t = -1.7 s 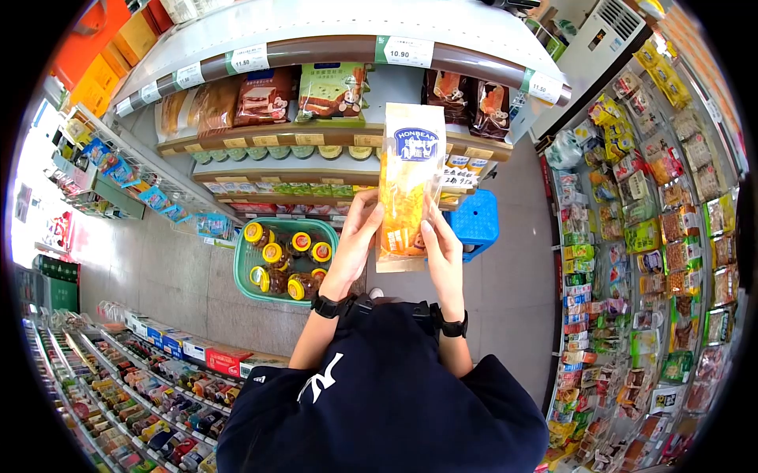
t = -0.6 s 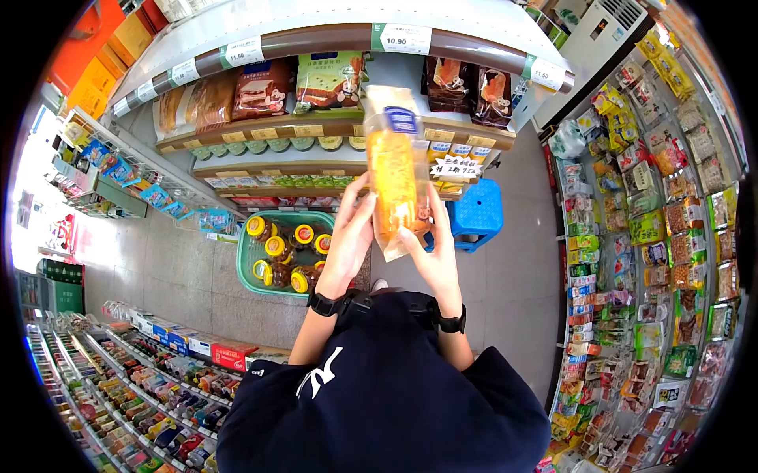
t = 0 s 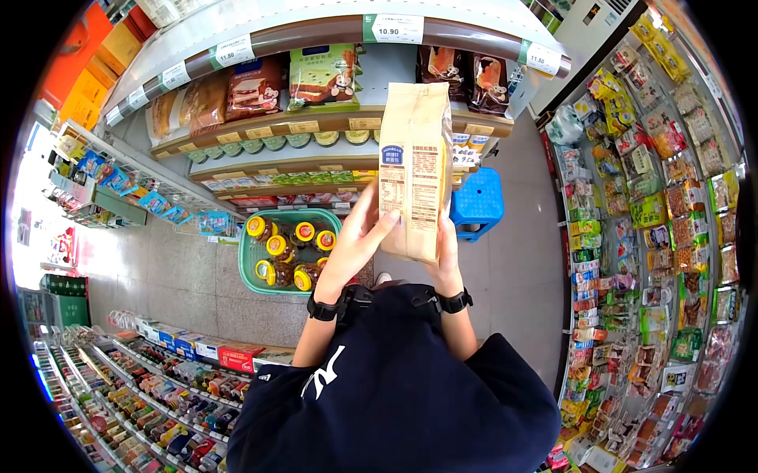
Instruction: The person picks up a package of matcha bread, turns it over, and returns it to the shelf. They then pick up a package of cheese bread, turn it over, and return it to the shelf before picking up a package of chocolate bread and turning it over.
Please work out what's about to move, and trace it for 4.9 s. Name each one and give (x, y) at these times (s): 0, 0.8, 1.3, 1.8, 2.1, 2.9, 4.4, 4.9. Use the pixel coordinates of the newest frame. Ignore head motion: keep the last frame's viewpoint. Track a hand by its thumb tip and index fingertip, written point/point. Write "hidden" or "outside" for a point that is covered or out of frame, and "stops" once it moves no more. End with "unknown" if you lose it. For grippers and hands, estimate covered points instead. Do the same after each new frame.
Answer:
yellow cheese bread package: (415, 171) (414, 174) (415, 176) (369, 197) (349, 211) (339, 197) (411, 70) (399, 66)
left hand: (398, 212)/(388, 173) (398, 225)/(384, 179) (393, 222)/(384, 184) (358, 211)/(372, 193) (340, 220)/(348, 201) (349, 221)/(353, 188) (391, 71)/(381, 61) (388, 67)/(377, 56)
right hand: (438, 210)/(420, 186) (434, 208)/(416, 194) (433, 209)/(415, 194) (386, 230)/(391, 187) (364, 238)/(373, 194) (366, 256)/(388, 207) (421, 113)/(421, 87) (411, 102)/(413, 78)

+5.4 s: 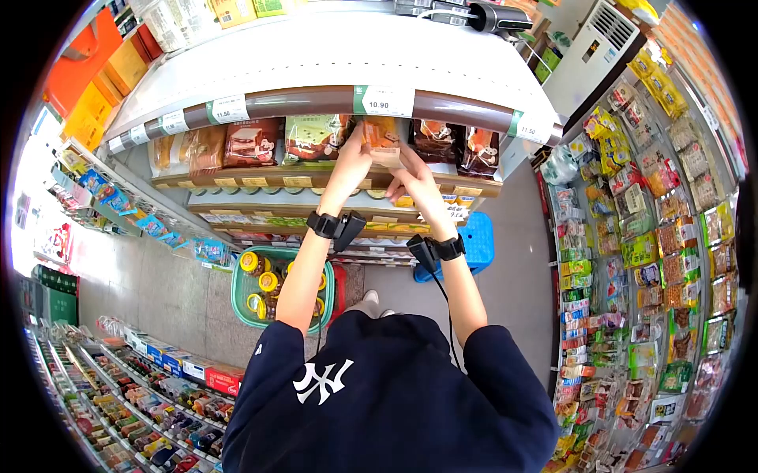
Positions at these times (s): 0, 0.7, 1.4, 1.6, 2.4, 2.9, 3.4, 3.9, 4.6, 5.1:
brown chocolate bread package: (435, 138) (435, 138) (436, 141) (437, 142) (430, 156) (440, 189) (436, 235) (432, 279) (432, 261) (421, 245)
left hand: (366, 143)/(370, 114) (372, 150)/(373, 126) (416, 144)/(410, 130) (419, 136)/(411, 131) (408, 159)/(405, 163) (411, 207)/(409, 190) (362, 215)/(371, 196) (374, 226)/(376, 237) (361, 220)/(367, 221) (397, 241)/(379, 212)
right hand: (394, 167)/(398, 139) (395, 170)/(397, 143) (440, 164)/(455, 140) (435, 158)/(452, 133) (452, 180)/(454, 179) (466, 233)/(471, 236) (484, 278)/(486, 282) (487, 307)/(485, 312) (498, 283)/(494, 282) (483, 278)/(481, 257)

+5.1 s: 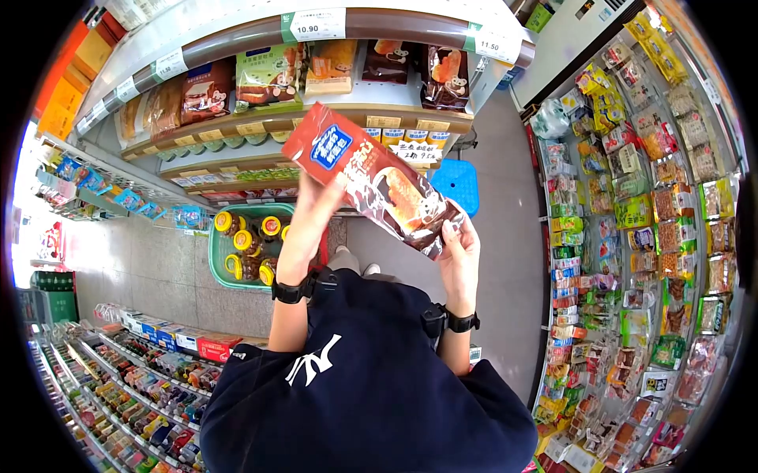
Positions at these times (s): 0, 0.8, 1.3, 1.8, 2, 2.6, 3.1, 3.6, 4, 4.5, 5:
brown chocolate bread package: (373, 181) (373, 184) (377, 177) (397, 164) (391, 164) (384, 166) (402, 170) (420, 175) (409, 189) (397, 196) (394, 198)
left hand: (338, 174)/(325, 147) (357, 195)/(333, 155) (357, 194)/(359, 166) (363, 199)/(368, 168) (359, 201)/(362, 163) (352, 205)/(354, 167) (365, 209)/(372, 175) (381, 219)/(377, 174) (374, 233)/(374, 183) (370, 230)/(358, 167) (361, 221)/(357, 171)
right hand: (447, 219)/(447, 195) (417, 246)/(425, 250) (440, 239)/(431, 194) (399, 222)/(424, 178) (394, 227)/(425, 176) (383, 234)/(413, 183) (399, 235)/(432, 184) (414, 235)/(446, 189) (406, 246)/(446, 194) (394, 246)/(424, 194) (410, 233)/(414, 196)

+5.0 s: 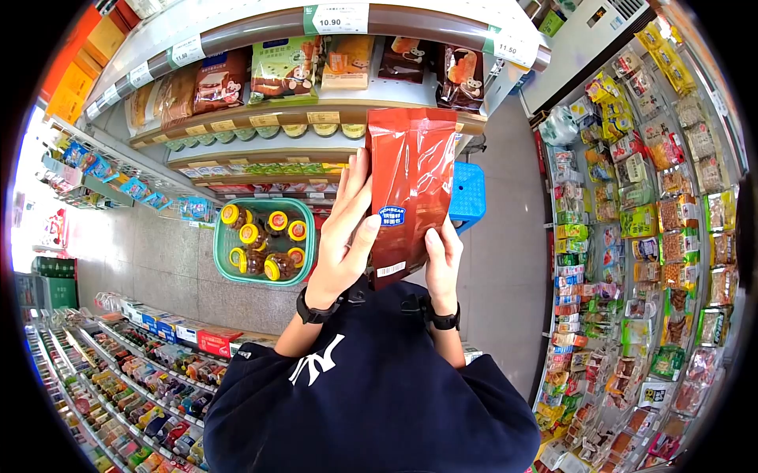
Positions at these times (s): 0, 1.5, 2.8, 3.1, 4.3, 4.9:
brown chocolate bread package: (410, 194) (384, 199) (369, 177) (375, 177) (287, 118) (292, 122)
left hand: (378, 215)/(375, 164) (349, 191)/(351, 185) (336, 192)/(360, 185) (345, 195)/(359, 183) (305, 149)/(284, 123) (305, 154)/(290, 127)
right hand: (423, 230)/(429, 193) (415, 221)/(410, 198) (389, 207)/(391, 178) (392, 207)/(401, 178) (373, 59)/(407, 36) (389, 61)/(410, 48)

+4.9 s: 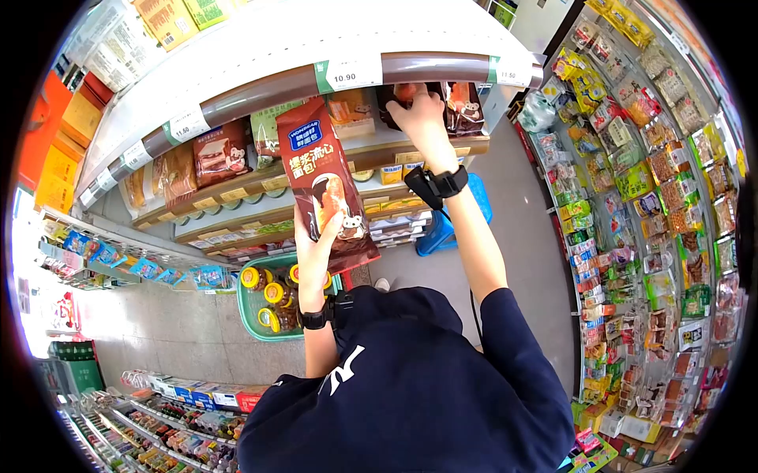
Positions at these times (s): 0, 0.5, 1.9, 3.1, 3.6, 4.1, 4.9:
brown chocolate bread package: (324, 186) (338, 173) (405, 97) (419, 92) stops
brown chocolate bread package: (404, 103) (418, 132) (529, 176) (505, 165) (480, 185) (471, 223) (489, 240)
left hand: (339, 213)/(313, 187) (352, 194)/(329, 166) (399, 76)/(392, 69) (452, 115)/(432, 102) (460, 200)/(447, 177) (434, 240)/(457, 228) (469, 253)/(455, 220)
right hand: (392, 103)/(407, 85) (445, 144)/(440, 126) (554, 226)/(549, 187) (523, 214)/(526, 175) (490, 260)/(508, 211) (492, 291)/(510, 242) (480, 294)/(504, 241)

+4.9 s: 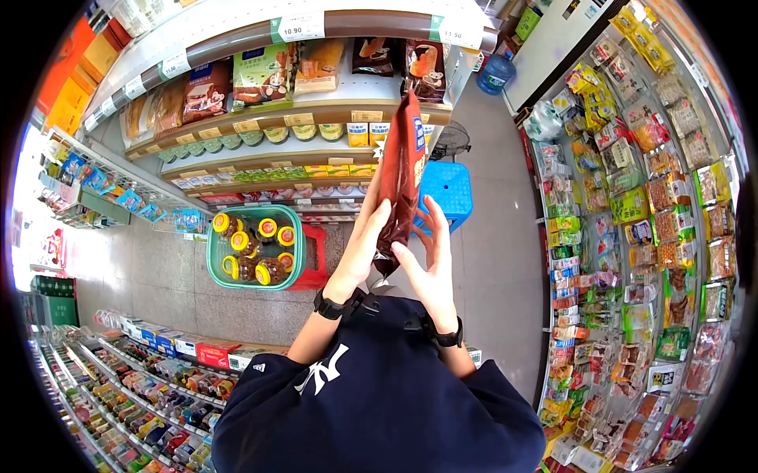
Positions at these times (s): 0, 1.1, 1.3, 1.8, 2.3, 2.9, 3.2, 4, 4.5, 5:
brown chocolate bread package: (400, 183) (417, 183) (411, 184) (413, 184) (410, 185) (414, 188) (420, 186) (413, 196) (415, 197) (406, 201)
left hand: (382, 197)/(383, 169) (383, 212)/(375, 170) (365, 212)/(365, 170) (364, 216)/(369, 175) (364, 218)/(368, 181) (366, 221)/(368, 182) (373, 221)/(374, 182) (384, 231)/(363, 175) (383, 223)/(374, 183) (378, 222)/(364, 180)
right hand: (392, 246)/(430, 198) (446, 216)/(463, 178) (444, 214)/(450, 176) (448, 217)/(450, 179) (449, 218)/(451, 183) (450, 225)/(449, 184) (453, 226)/(454, 185) (440, 237)/(435, 200) (437, 233)/(431, 200) (427, 235)/(432, 197)

